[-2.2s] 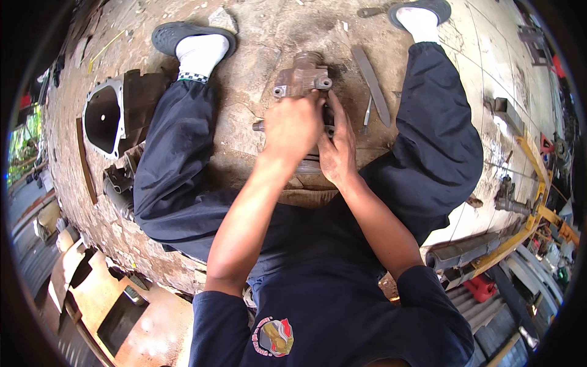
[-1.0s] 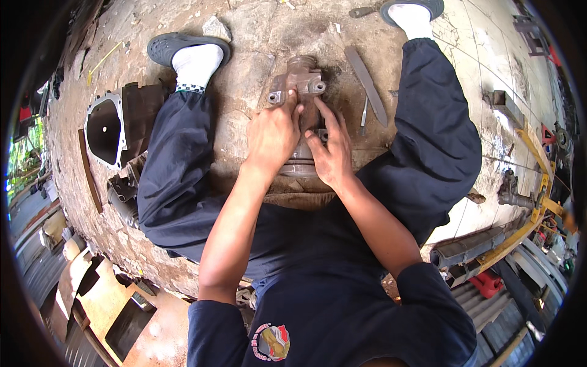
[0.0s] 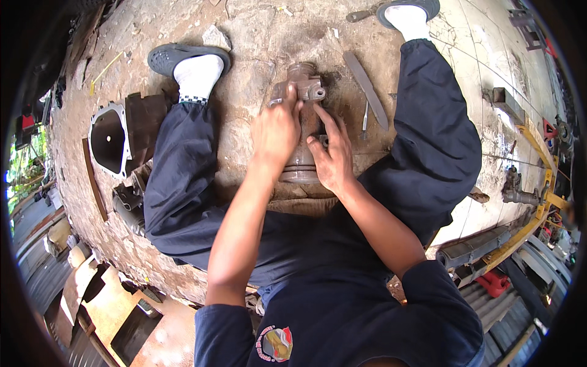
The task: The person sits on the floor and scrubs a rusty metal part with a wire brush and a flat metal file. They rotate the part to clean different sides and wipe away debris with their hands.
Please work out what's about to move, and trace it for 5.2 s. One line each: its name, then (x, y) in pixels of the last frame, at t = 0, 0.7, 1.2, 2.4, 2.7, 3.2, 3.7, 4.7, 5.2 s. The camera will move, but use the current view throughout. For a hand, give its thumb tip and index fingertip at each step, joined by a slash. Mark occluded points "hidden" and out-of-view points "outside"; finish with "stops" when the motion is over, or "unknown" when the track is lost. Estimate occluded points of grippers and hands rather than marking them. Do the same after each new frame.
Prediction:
folded reddish-brown sandpaper: (292, 89) hidden hidden (300, 94) (301, 100) (297, 96) (294, 92) (298, 97) (316, 133)
left hand: (300, 103)/(295, 91) (307, 87)/(305, 78) (309, 97)/(308, 90) (308, 104)/(305, 92) (306, 114)/(304, 98) (302, 93)/(297, 84) (301, 106)/(295, 96) (299, 114)/(300, 104) (306, 138)/(309, 132)
right hand: (311, 141)/(320, 107) (310, 137)/(327, 101) (313, 136)/(331, 102) (311, 136)/(327, 103) (312, 136)/(328, 104) (309, 139)/(323, 104) (312, 133)/(329, 104) (319, 127)/(331, 101) (327, 126)/(337, 102)

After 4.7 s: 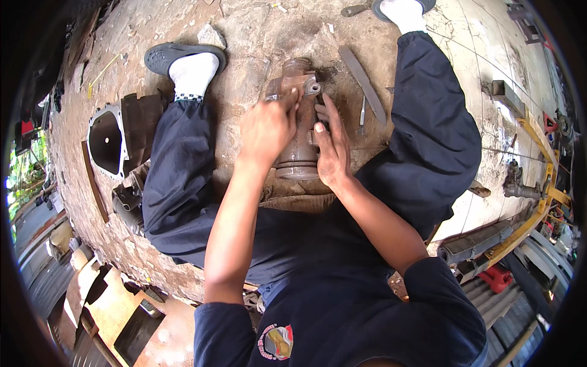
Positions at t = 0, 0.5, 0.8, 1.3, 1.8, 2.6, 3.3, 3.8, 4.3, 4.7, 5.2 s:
folded reddish-brown sandpaper: (295, 93) (314, 129) (269, 144) (288, 149) (292, 155) (303, 145) (301, 145) (306, 148) (299, 152) (297, 150) (290, 155)
left hand: (296, 110)/(298, 100) (304, 134)/(306, 128) (269, 152)/(267, 139) (293, 157)/(286, 145) (292, 163)/(283, 146) (296, 148)/(288, 125) (287, 146)/(281, 126) (288, 148)/(287, 123) (282, 145)/(286, 117) (285, 147)/(280, 117) (284, 170)/(285, 112)
right hand: (316, 123)/(328, 97) (325, 122)/(335, 97) (331, 115)/(339, 95) (312, 149)/(306, 126) (308, 155)/(306, 145) (315, 136)/(312, 137) (311, 148)/(314, 135) (320, 151)/(318, 137) (303, 160)/(310, 149) (306, 165)/(310, 153) (307, 172)/(291, 153)

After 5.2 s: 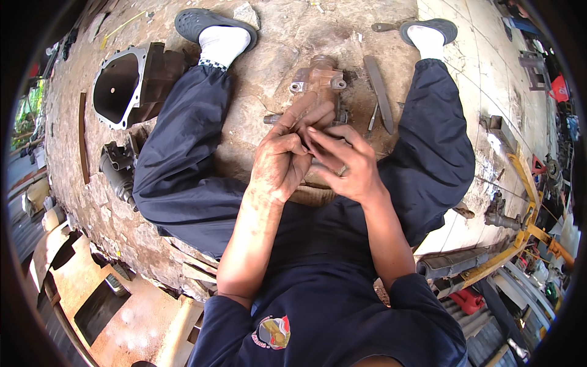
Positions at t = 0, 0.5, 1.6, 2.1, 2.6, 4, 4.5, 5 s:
folded reddish-brown sandpaper: (310, 138) (317, 125) (315, 92) (312, 126) (318, 85) (312, 116) (316, 93) (317, 96)
left hand: (304, 151)/(312, 97) (342, 168)/(294, 118) (337, 166)/(283, 113) (337, 165)/(284, 114) (335, 160)/(285, 114) (337, 166)/(285, 116) stops
right hand: (321, 158)/(312, 136) (331, 136)/(323, 116) (333, 106)/(318, 98) (322, 135)/(312, 127) (313, 106)/(321, 105) (309, 124)/(315, 111) (315, 97)/(317, 83) (317, 103)/(313, 88)

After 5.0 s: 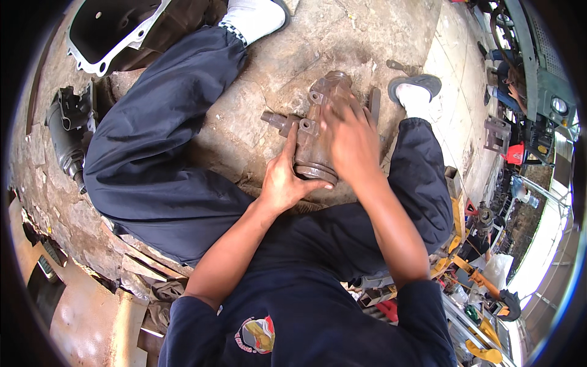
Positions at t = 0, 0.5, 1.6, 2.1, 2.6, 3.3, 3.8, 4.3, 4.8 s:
folded reddish-brown sandpaper: (328, 112) (331, 86) (318, 86) (323, 85) (351, 123) (341, 147) (299, 80) (308, 82) (309, 85)
left hand: (330, 188)/(294, 121) (332, 189)/(295, 123) (329, 189)/(293, 123) (328, 188)/(293, 122) (293, 131)/(291, 115) (341, 150)/(339, 140) (307, 80)/(296, 86) (320, 82)/(306, 84) (323, 81)/(309, 86)
right hand: (326, 119)/(325, 102) (328, 92)/(336, 84) (316, 91)/(313, 83) (321, 85)/(322, 77) (366, 128)/(349, 117) (356, 148)/(333, 142) (369, 142)/(349, 132) (360, 141)/(346, 132) (359, 143)/(343, 135)

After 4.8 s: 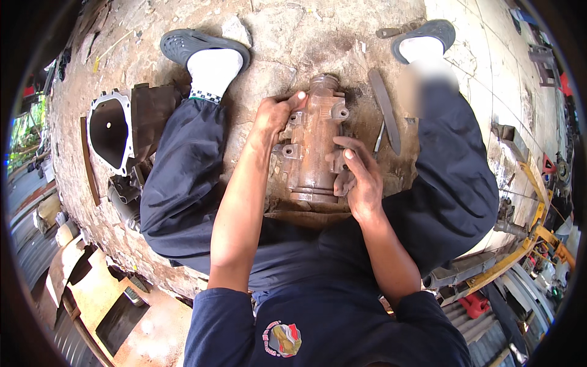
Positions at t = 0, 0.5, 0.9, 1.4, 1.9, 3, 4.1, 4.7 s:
folded reddish-brown sandpaper: (298, 101) (296, 112) (296, 110) (298, 104) (299, 109) (311, 91) (303, 92) (306, 96)
left hand: (305, 92)/(302, 100) (301, 99)/(301, 102) (299, 102)/(300, 105) (302, 96)/(300, 99) (304, 101)/(302, 98) (316, 86)/(312, 91) (307, 93)/(293, 97) (312, 92)/(300, 96)
right hand: (348, 148)/(337, 142) (346, 152)/(336, 143) (355, 151)/(356, 137) (329, 135)/(350, 107) (340, 136)/(349, 111) (333, 133)/(344, 109) stops

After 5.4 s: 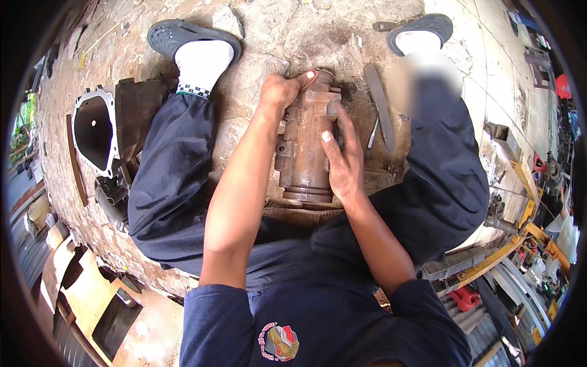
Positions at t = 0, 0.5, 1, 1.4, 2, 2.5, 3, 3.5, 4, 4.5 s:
folded reddish-brown sandpaper: (309, 79) (308, 83) (308, 83) (313, 78) (308, 90) (307, 93) (302, 98) (301, 101) (306, 94) (298, 108)
left hand: (313, 77)/(295, 91) (316, 77)/(306, 89) (315, 75)/(311, 81) (317, 75)/(306, 89) (311, 84)/(304, 93) (311, 86)/(307, 91) (306, 92)/(299, 98) (298, 98)/(301, 105) (307, 88)/(310, 95) (299, 98)/(305, 104)

